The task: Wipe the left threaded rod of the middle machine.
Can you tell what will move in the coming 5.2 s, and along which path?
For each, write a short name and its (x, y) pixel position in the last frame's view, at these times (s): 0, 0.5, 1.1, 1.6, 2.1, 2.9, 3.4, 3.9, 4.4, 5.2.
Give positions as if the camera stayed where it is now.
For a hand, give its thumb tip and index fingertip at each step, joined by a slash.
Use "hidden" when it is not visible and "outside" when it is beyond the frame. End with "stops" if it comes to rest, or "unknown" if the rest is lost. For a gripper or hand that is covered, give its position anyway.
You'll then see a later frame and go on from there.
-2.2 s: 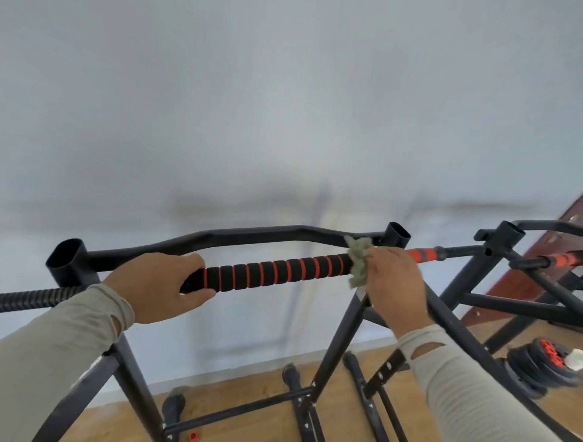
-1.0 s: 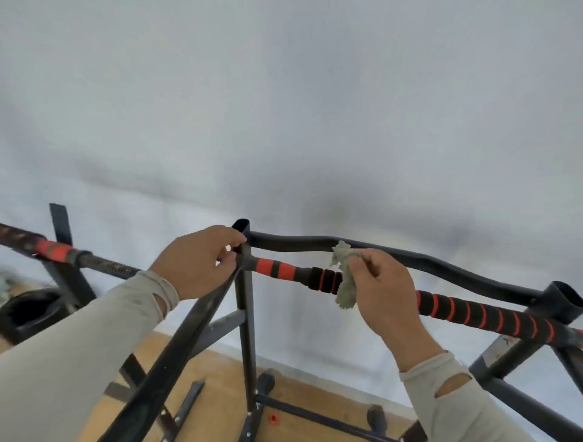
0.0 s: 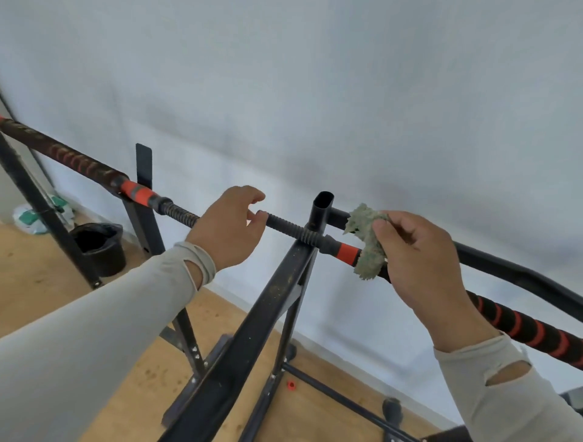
small green towel: (366, 240) (305, 208) (292, 225) (324, 240) (249, 210) (246, 210) (313, 214) (259, 221) (302, 232) (332, 224)
left hand: (262, 209)/(262, 193) (267, 208)/(270, 221) (260, 217)/(265, 213) (255, 216)/(261, 211) (250, 222)/(260, 222) (251, 218)/(259, 222) (254, 215)/(259, 223) (256, 211)/(267, 218) (257, 207)/(263, 220) (256, 213)/(265, 219)
right hand: (382, 219)/(369, 222) (315, 220)/(309, 215) (288, 228)/(299, 236) (329, 242)/(324, 240) (256, 209)/(253, 215) (252, 208)/(250, 212) (321, 217)/(320, 216) (267, 231)/(258, 220) (305, 237)/(303, 236) (336, 223)/(335, 221)

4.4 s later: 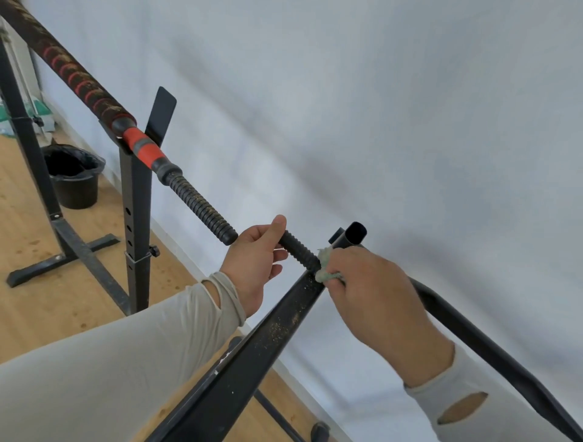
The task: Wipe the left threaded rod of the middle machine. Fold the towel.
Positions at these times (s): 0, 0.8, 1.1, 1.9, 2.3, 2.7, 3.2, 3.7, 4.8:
small green towel: (325, 266) (366, 272) (320, 261) (287, 232) (324, 275) (311, 261) (378, 350) hidden hidden
left hand: (281, 215)/(281, 232) (277, 222)/(282, 230) (269, 233)/(273, 236) (272, 232)/(283, 229) (278, 231)/(282, 236) (277, 232)/(282, 237) (296, 312)/(287, 289) unknown
right hand: (328, 274)/(325, 271) (372, 272)/(370, 269) (319, 258)/(319, 266) (288, 233)/(292, 244) (325, 279)/(325, 275) (309, 283)/(309, 250) (385, 333)/(393, 352) unknown

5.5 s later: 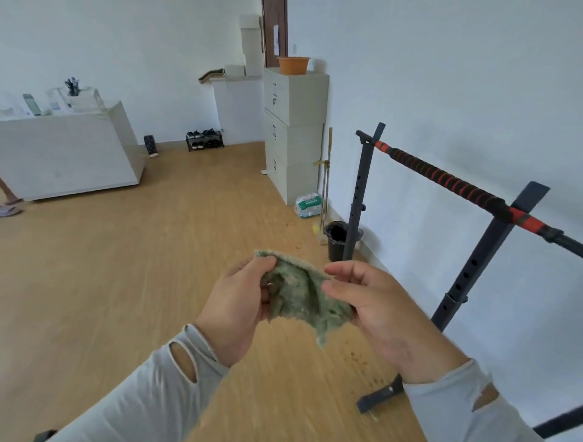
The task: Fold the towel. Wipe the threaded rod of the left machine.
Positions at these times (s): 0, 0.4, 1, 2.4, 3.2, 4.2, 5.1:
small green towel: (303, 293) (334, 239) (280, 184) (329, 156) (361, 144) (364, 155) (490, 202)
left hand: (270, 260)/(288, 271) (324, 201)/(311, 232) (255, 169)/(259, 166) (310, 131)/(314, 143) (360, 128)/(373, 140) (375, 148)/(381, 146) (491, 192)/(504, 187)
right hand: (319, 288)/(319, 275) (362, 222)/(373, 246) (316, 173)/(306, 173) (363, 157)/(357, 145) (374, 133)/(369, 128) (374, 145)/(374, 147) (521, 200)/(502, 207)

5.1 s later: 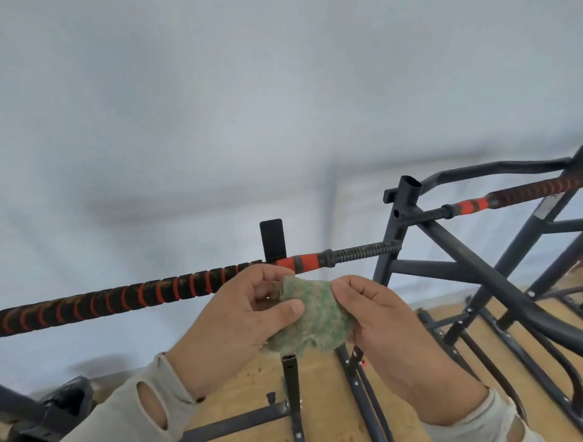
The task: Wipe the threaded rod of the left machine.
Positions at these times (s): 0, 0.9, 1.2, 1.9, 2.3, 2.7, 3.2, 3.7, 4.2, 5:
small green towel: (312, 315) (347, 256) (343, 253) (340, 250) (347, 258) (342, 247) (386, 249) (378, 252) (329, 249) (389, 238)
left hand: (301, 303)/(299, 281) (282, 258)/(277, 264) (281, 259)/(276, 263) (281, 260)/(277, 265) (281, 261)/(277, 266) (280, 261)/(275, 266) (287, 263)/(281, 264) stops
right hand: (332, 281)/(318, 301) (338, 264)/(338, 238) (360, 262)/(339, 250) (342, 254)/(346, 266) (352, 251)/(356, 260) (342, 239)/(344, 246) (381, 230)/(384, 238) (377, 235)/(379, 244) (339, 257)/(331, 253) (398, 252)/(396, 250)

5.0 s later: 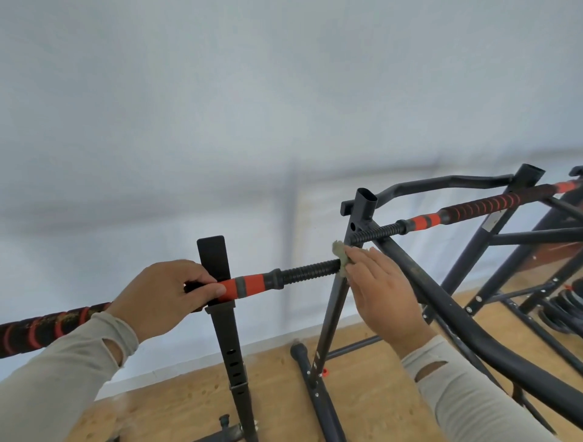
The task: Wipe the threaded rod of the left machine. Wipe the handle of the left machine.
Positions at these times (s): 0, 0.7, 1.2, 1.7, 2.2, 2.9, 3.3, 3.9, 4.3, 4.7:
small green towel: (341, 257) (257, 272) (148, 297) (25, 306) (168, 279) (173, 279) (33, 312) (78, 306) (79, 299) (116, 284)
left hand: (220, 285)/(217, 291) (33, 281)/(42, 269) outside outside outside outside outside outside outside outside
right hand: (350, 273)/(348, 270) (270, 242)/(259, 249) (124, 311)/(156, 283) outside/(17, 325) (179, 296)/(177, 294) (182, 299)/(175, 298) (45, 332)/(38, 321) (57, 339)/(77, 321) (76, 302)/(82, 302) (121, 281)/(116, 293)

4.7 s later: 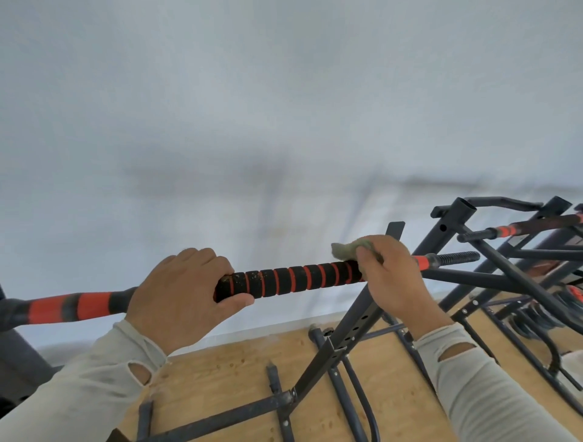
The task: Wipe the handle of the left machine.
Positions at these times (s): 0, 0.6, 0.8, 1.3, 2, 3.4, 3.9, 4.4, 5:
small green towel: (352, 249) (340, 262) (303, 259) (315, 256) (347, 255) (89, 292) (232, 262) (291, 257) (275, 261)
left hand: (251, 294)/(226, 288) (203, 307)/(184, 282) (201, 306)/(178, 291) (199, 305)/(175, 290) (202, 308)/(179, 295) (114, 310)/(88, 309) (120, 313)/(83, 311) (119, 316)/(79, 314) (168, 301)/(144, 291)
right hand: (361, 247)/(349, 256) (342, 269)/(332, 256) (299, 260)/(294, 272) (344, 267)/(322, 263) (376, 275)/(352, 269) (112, 307)/(100, 314) (240, 287)/(227, 297) (314, 275)/(292, 266) (299, 285)/(289, 266)

